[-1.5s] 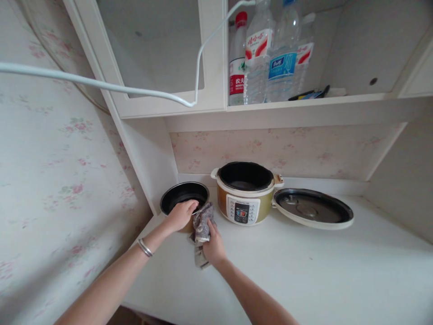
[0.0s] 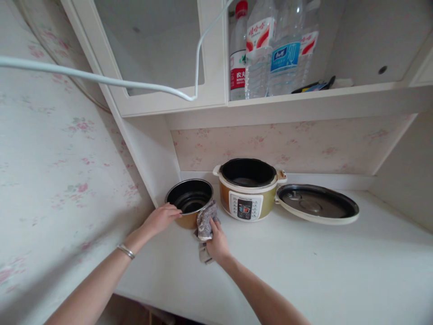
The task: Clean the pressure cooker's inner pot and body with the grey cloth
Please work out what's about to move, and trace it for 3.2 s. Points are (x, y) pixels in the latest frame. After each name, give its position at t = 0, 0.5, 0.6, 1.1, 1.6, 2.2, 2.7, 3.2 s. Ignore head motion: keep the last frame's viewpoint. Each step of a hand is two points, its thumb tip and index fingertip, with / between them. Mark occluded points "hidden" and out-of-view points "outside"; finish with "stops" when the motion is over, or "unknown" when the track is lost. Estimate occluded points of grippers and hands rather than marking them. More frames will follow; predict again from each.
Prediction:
grey cloth: (206, 226) (206, 227) (206, 225) (206, 226) (211, 228) (228, 229) (222, 225) (213, 222)
left hand: (181, 215)/(184, 215) (188, 206)/(193, 200) (172, 208)/(178, 203) (189, 214)/(190, 216) (203, 214)/(201, 208) (225, 226)/(221, 216) (207, 218)/(213, 211) (218, 222)/(215, 217)
right hand: (211, 239)/(209, 216) (212, 240)/(209, 216) (212, 240)/(209, 216) (210, 239)/(209, 217) (214, 232)/(212, 217) (227, 229)/(222, 222) (226, 213)/(219, 212) (228, 214)/(214, 213)

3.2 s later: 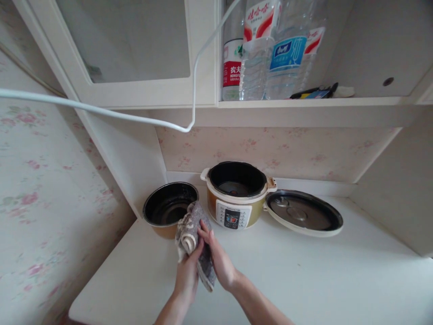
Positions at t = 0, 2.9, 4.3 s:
grey cloth: (196, 239) (228, 184) (227, 185)
left hand: (201, 239)/(199, 230) (231, 184)/(231, 182) (225, 188)/(225, 187)
right hand: (212, 231)/(197, 228) (328, 282)/(321, 280) (330, 283)/(322, 281)

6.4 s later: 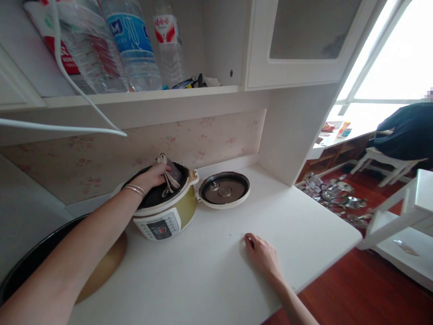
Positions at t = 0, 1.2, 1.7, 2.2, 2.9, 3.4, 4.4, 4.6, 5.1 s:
grey cloth: (170, 176) (168, 180) hidden hidden (167, 182) (161, 181) (155, 190) (173, 176) (174, 174)
left hand: (173, 171)/(175, 166) (162, 181)/(167, 181) unknown

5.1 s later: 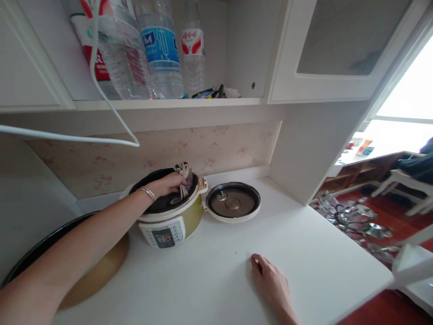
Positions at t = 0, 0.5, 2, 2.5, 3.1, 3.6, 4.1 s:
grey cloth: (184, 181) (153, 200) (68, 241) (228, 320) (219, 298) stops
gold inner pot with black lining: (71, 262) (71, 262) (71, 262) (71, 262) (71, 262) (73, 261) (36, 270)
left hand: (188, 184)/(188, 180) (156, 194)/(151, 193) (85, 217)/(86, 213) (220, 285)/(221, 289) outside outside outside
right hand: (255, 260)/(251, 260) (254, 260)/(250, 260) (245, 281)/(242, 281) (256, 276)/(254, 267) (140, 299)/(149, 280) (86, 263)/(97, 263) (66, 263)/(64, 267)

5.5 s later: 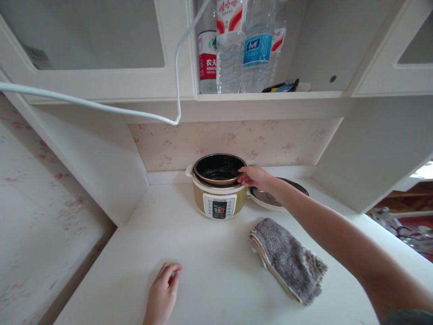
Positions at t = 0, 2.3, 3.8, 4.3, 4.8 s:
pressure cooker lid: (279, 194) (289, 190) (218, 170) stops
left hand: (177, 273)/(181, 270) (179, 267)/(181, 260) (177, 267)/(182, 263) unknown
right hand: (240, 171)/(240, 174) (297, 170)/(292, 179) (208, 151)/(212, 154) (206, 153)/(209, 155) (206, 153)/(209, 155)

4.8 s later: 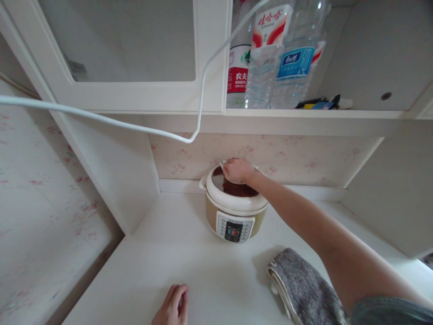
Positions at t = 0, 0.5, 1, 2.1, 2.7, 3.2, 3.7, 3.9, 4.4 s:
grey cloth: (302, 289) (302, 289) (302, 289) (284, 280) (210, 158) (224, 189) (268, 173) (264, 169) (249, 204)
right hand: (224, 167)/(226, 169) (225, 166)/(229, 168) (261, 180)/(256, 180) (368, 315)/outside (361, 309)/(356, 321) (352, 305)/(346, 307) (349, 303)/(344, 303) stops

